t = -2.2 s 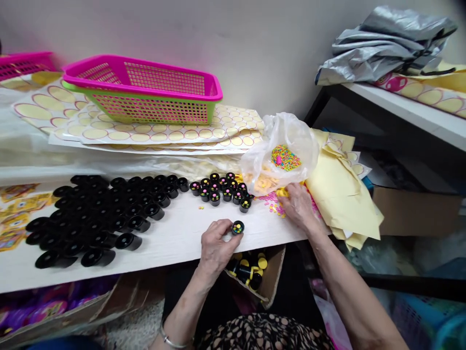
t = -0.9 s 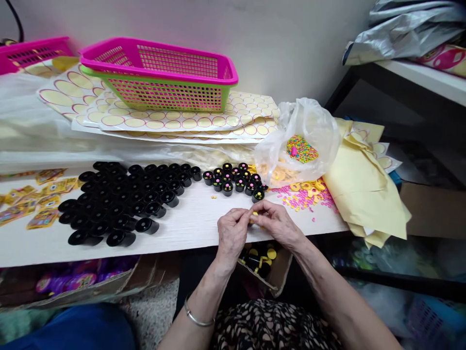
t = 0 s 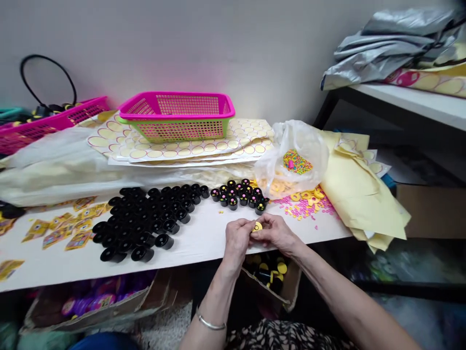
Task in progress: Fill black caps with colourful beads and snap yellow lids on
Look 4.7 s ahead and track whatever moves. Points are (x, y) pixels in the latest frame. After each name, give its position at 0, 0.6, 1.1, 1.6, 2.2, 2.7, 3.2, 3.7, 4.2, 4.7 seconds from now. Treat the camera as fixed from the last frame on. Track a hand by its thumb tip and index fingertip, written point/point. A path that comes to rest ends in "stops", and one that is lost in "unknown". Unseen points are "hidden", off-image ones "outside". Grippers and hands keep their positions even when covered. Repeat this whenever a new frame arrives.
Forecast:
black cap with beads: (254, 234) (259, 238) (278, 279) (278, 270) (278, 263) hidden hidden hidden hidden hidden
yellow lid: (257, 227) (262, 231) (286, 275) (304, 286) (281, 268) hidden hidden hidden hidden hidden
black cap with beads: (260, 207) (260, 207) (260, 207) (260, 207) (260, 207) (260, 204) (257, 212) (255, 225) (253, 227) (253, 228)
yellow lid: hidden hidden hidden hidden hidden hidden hidden (275, 221) (259, 221) (257, 223)
left hand: (257, 222)/(258, 230) (259, 241)/(260, 228) (296, 288)/(292, 268) (311, 296)/(315, 287) (265, 255)/(273, 236) (264, 209)/(259, 211) (261, 215)/(258, 212) (259, 229)/(257, 225) (259, 232)/(259, 228) (254, 234)/(257, 227)
right hand: (252, 236)/(257, 230) (256, 239)/(261, 233) (300, 308)/(282, 263) (300, 304)/(292, 269) (274, 273)/(270, 263) (314, 202)/(310, 203) (305, 199)/(302, 202) (277, 227)/(272, 219) (260, 226)/(255, 218) (257, 229)/(254, 226)

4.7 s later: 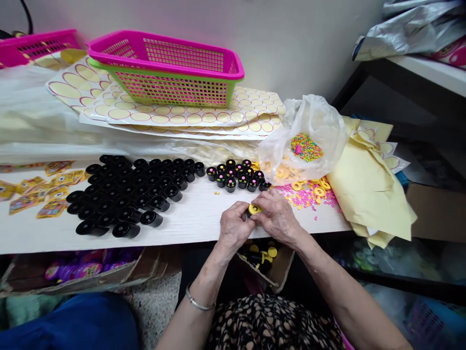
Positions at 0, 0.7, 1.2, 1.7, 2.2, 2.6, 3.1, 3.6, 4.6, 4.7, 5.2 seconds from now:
black cap with beads: (249, 213) (255, 213) (253, 211) (253, 213) (259, 231) hidden hidden hidden hidden hidden hidden
yellow lid: (254, 208) (257, 209) (258, 207) (256, 209) (258, 223) (285, 263) (279, 266) (275, 257) hidden hidden hidden
black cap with beads: (230, 185) (230, 185) (230, 185) (230, 185) (230, 185) (230, 185) (230, 185) (230, 185) (234, 193) (240, 202) (242, 217)
left hand: (250, 219)/(253, 212) (256, 203)/(257, 209) (260, 198)/(255, 210) (257, 198)/(253, 211) (266, 229)/(264, 222) (293, 267)/(293, 264) (288, 274)/(290, 274) (239, 207)/(238, 198) (239, 195)/(238, 191) (244, 205)/(243, 198) (249, 223)/(244, 208)
right hand: (254, 214)/(251, 211) (259, 212)/(258, 212) (252, 208)/(256, 210) (257, 215)/(257, 211) (268, 231)/(261, 219) (287, 289)/(271, 253) (276, 283)/(267, 260) (271, 262)/(269, 246) (325, 187)/(319, 187) (315, 190)/(309, 187) (263, 224)/(264, 221)

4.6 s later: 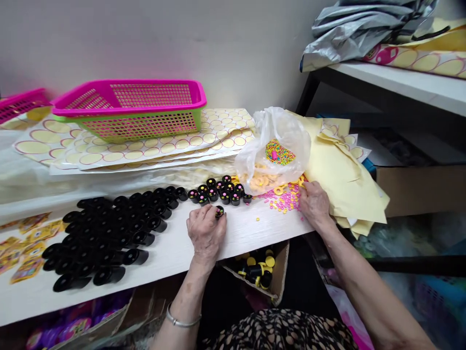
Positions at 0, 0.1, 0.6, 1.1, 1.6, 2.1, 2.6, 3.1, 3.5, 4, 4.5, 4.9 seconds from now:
black cap with beads: (218, 212) (224, 221) (231, 234) (226, 240) (229, 242) (228, 241) (232, 242) (232, 246) (247, 268) (250, 263) (253, 259) hidden
yellow lid: hidden hidden (250, 234) (230, 232) (231, 234) (230, 236) (233, 236) (234, 240) (257, 266) (280, 283) (256, 266) (260, 270)
left hand: (222, 214)/(220, 210) (228, 223)/(226, 217) (237, 240)/(230, 225) (231, 240)/(234, 233) (228, 228)/(234, 233) (230, 227)/(233, 233) (234, 227)/(233, 234) (237, 254)/(234, 234) (270, 280)/(261, 258) (282, 286)/(289, 276) (247, 268)/(256, 252) (226, 207)/(225, 204)
right hand: (304, 188)/(300, 189) (294, 194)/(288, 192) (250, 238)/(252, 235) (231, 239)/(232, 232) (230, 239)/(231, 235) (226, 242)/(230, 237) (226, 246)/(233, 235) (226, 251)/(234, 241) (279, 303)/(258, 252) (279, 305)/(260, 267) (246, 278)/(239, 253) (256, 279)/(255, 272)

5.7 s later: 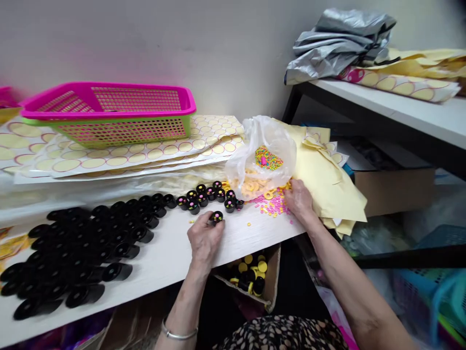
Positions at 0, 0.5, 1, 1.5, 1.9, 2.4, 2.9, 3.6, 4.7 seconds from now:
black cap with beads: (216, 218) (224, 239) (226, 242) (229, 245) (230, 245) (224, 242) (248, 277) hidden hidden
yellow lid: (288, 186) (228, 235) (228, 235) (228, 240) (230, 239) (227, 237) (255, 278) (277, 301) hidden
left hand: (220, 220)/(216, 213) (228, 244)/(231, 234) (225, 232)/(229, 234) (228, 227)/(229, 239) (228, 227)/(230, 235) (239, 245)/(232, 229) (267, 299)/(261, 263) (288, 325)/(288, 298) (231, 212)/(221, 200)
right hand: (289, 189)/(289, 185) (228, 242)/(221, 227) (228, 240)/(223, 225) (230, 228)/(226, 237) (228, 227)/(231, 236) (228, 232)/(232, 235) (261, 254)/(249, 266) (285, 321)/(259, 293) (256, 278)/(251, 269)

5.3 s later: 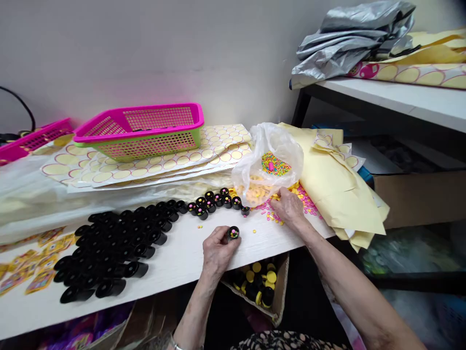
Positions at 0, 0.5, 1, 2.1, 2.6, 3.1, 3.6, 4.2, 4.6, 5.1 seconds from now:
black cap with beads: (232, 233) (234, 236) (233, 235) (231, 241) (231, 243) hidden hidden (226, 241) (235, 263) (246, 290)
yellow lid: hidden (267, 233) (237, 232) (234, 232) (233, 236) (235, 231) (231, 232) (229, 236) (239, 258) (253, 286)
left hand: (236, 238)/(235, 232) (236, 240)/(236, 235) (238, 243)/(237, 237) (232, 229)/(237, 233) (232, 229)/(234, 233) (233, 224)/(232, 235) (227, 229)/(230, 240) (238, 245)/(234, 233) (247, 269)/(245, 251) (259, 293)/(265, 277)
right hand: (276, 199)/(278, 196) (267, 234)/(268, 230) (243, 237)/(238, 232) (230, 231)/(233, 238) (227, 230)/(231, 236) (222, 238)/(228, 239) (222, 236)/(228, 238) (246, 226)/(248, 227) (247, 248)/(238, 246) (255, 294)/(243, 262)

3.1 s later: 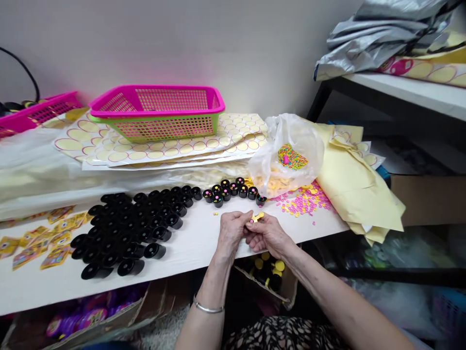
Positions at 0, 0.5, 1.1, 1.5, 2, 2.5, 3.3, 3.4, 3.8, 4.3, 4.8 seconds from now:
black cap with beads: hidden hidden (245, 227) (261, 247) (274, 272) hidden hidden hidden hidden hidden hidden
yellow lid: (256, 218) (252, 218) (248, 222) (265, 242) (282, 269) (294, 282) hidden hidden hidden hidden hidden
black cap with beads: (218, 200) (218, 200) (218, 200) (218, 200) (218, 200) (218, 200) (218, 200) (218, 200) (216, 197) (248, 221) (250, 221)
left hand: (254, 211)/(251, 222) (249, 215)/(251, 226) (258, 231)/(252, 220) (272, 253)/(268, 237) (286, 275)/(293, 261) (292, 283)/(303, 277) (221, 209)/(215, 205) (219, 202)/(213, 202) (223, 197)/(215, 201) (255, 223)/(251, 216) (255, 227)/(252, 218)
right hand: (245, 223)/(249, 225) (245, 221)/(248, 224) (267, 214)/(267, 215) (277, 233)/(263, 231) (287, 276)/(269, 246) (289, 288)/(278, 255) (272, 272)/(267, 263) (272, 268)/(268, 263) (272, 259)/(269, 257) (303, 197)/(299, 200) (299, 191)/(300, 196)

